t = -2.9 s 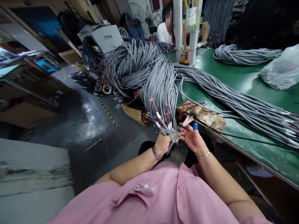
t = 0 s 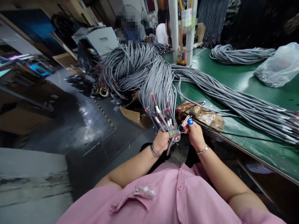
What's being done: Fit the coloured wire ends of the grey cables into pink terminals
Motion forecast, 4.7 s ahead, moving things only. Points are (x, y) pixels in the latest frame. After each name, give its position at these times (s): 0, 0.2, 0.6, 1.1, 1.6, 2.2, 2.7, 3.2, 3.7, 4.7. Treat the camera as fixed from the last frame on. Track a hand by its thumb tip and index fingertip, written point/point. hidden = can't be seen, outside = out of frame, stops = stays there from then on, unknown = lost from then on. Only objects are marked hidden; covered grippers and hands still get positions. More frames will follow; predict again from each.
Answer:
bunch of grey cables with coloured wire ends: (164, 123) (167, 123) (167, 123) (169, 123) (165, 123) (169, 122) (166, 123) (168, 123) (163, 125) (165, 130)
right hand: (191, 119)/(184, 124) (191, 120)/(184, 125) (191, 118)/(185, 121) (194, 119)/(186, 122) (193, 118)/(186, 121) (192, 116)/(186, 120) (192, 119)/(186, 121) (191, 115)/(187, 120) (192, 118)/(187, 121) (186, 128)/(182, 132)

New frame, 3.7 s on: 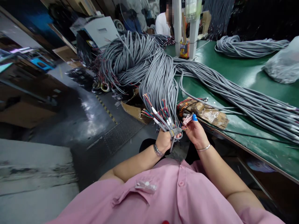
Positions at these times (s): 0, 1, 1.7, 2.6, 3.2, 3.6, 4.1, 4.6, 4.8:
bunch of grey cables with coloured wire ends: (164, 123) (165, 127) (163, 129) (160, 128) (161, 127) (161, 122) (170, 119) (168, 121) (167, 120)
left hand: (180, 129)/(177, 132) (181, 134)/(177, 135) (177, 136)/(176, 137) (175, 134)/(174, 134) (176, 133)/(175, 133) (177, 131)/(175, 131) (184, 130)/(181, 131) (183, 131)/(179, 132) (182, 130)/(178, 131)
right hand: (194, 116)/(188, 119) (188, 126)/(184, 130) (183, 135)/(180, 131) (179, 131)/(179, 134) (177, 130)/(178, 131) (198, 121)/(187, 125) (194, 115)/(189, 119) (197, 115)/(188, 119) (194, 116)/(188, 120)

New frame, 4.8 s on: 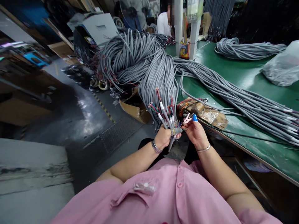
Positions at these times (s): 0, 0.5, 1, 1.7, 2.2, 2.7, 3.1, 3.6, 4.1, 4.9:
bunch of grey cables with coloured wire ends: (167, 120) (169, 119) (167, 121) (168, 120) (163, 122) (164, 121) (164, 123) (169, 129) (164, 124) (164, 124)
left hand: (182, 130)/(178, 131) (185, 128)/(180, 130) (183, 131)/(179, 130) (184, 128)/(180, 128) (179, 127)/(177, 129) (181, 125)/(178, 128) (180, 128)/(178, 129) (183, 137)/(180, 134) (180, 130)/(177, 129) (180, 130)/(177, 131)
right hand: (194, 116)/(188, 120) (193, 114)/(188, 118) (196, 116)/(189, 118) (193, 115)/(188, 118) (194, 117)/(189, 119) (194, 116)/(188, 118) (195, 119)/(188, 122) (181, 130)/(181, 130) (194, 120)/(187, 123) (183, 134)/(183, 133)

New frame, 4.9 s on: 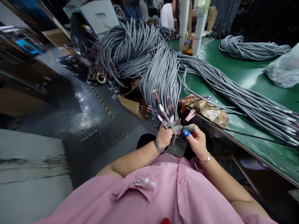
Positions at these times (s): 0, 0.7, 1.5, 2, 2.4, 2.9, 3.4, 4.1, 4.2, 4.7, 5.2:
left hand: (182, 126)/(179, 127) (183, 129)/(180, 129) (185, 123)/(182, 124) (179, 127)/(176, 129) (181, 126)/(177, 127) (185, 123)/(179, 125) (184, 123)/(179, 125) (185, 124)/(181, 125) (183, 126)/(180, 126) (176, 128)/(175, 130) (181, 139)/(178, 134)
right hand: (185, 130)/(184, 129) (186, 125)/(186, 128) (196, 112)/(190, 114) (197, 120)/(189, 123) (200, 114)/(189, 118) (197, 113)/(192, 119) (198, 113)/(190, 116) (201, 113)/(191, 116) (200, 115)/(190, 118) (187, 127)/(185, 128) (177, 140)/(178, 131)

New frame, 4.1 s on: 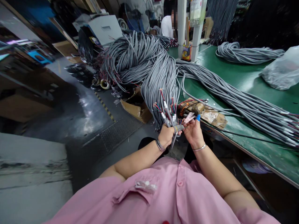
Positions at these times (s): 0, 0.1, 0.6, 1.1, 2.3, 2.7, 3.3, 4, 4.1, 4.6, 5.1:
bunch of grey cables with coloured wire ends: (169, 119) (168, 120) (161, 124) (166, 126) (160, 129) (165, 128) (166, 129) (169, 131) (169, 130) (165, 127) (166, 128)
left hand: (184, 126)/(180, 128) (182, 128)/(179, 128) (175, 130)/(174, 132) (180, 141)/(177, 136) (174, 134)/(173, 129) (177, 134)/(179, 129) (178, 134)/(177, 134) (179, 138)/(177, 138) (179, 137)/(176, 138) (177, 131)/(174, 135) (178, 132)/(175, 137)
right hand: (199, 116)/(189, 118) (199, 118)/(189, 120) (186, 130)/(184, 131) (176, 141)/(176, 132) (179, 142)/(179, 143) (177, 140)/(178, 141) (179, 138)/(181, 139) (177, 133)/(178, 133) (178, 133)/(179, 134) (179, 131)/(181, 133) (180, 128)/(181, 130)

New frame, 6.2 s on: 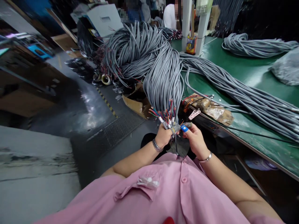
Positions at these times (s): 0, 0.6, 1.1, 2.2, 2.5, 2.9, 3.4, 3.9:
bunch of grey cables with coloured wire ends: (167, 123) (166, 123) (168, 122) (177, 115) (180, 116) (176, 117) stops
left hand: (180, 127)/(177, 131) (180, 126)/(178, 130) (182, 126)/(178, 130) (186, 125)/(183, 126) (188, 125)/(185, 126) (187, 127)/(185, 128) (188, 124)/(186, 128) (189, 125)/(186, 128)
right hand: (183, 127)/(183, 127) (185, 129)/(187, 132) (184, 126)/(184, 126) (200, 111)/(193, 114) (198, 111)/(194, 114) (204, 111)/(194, 115) stops

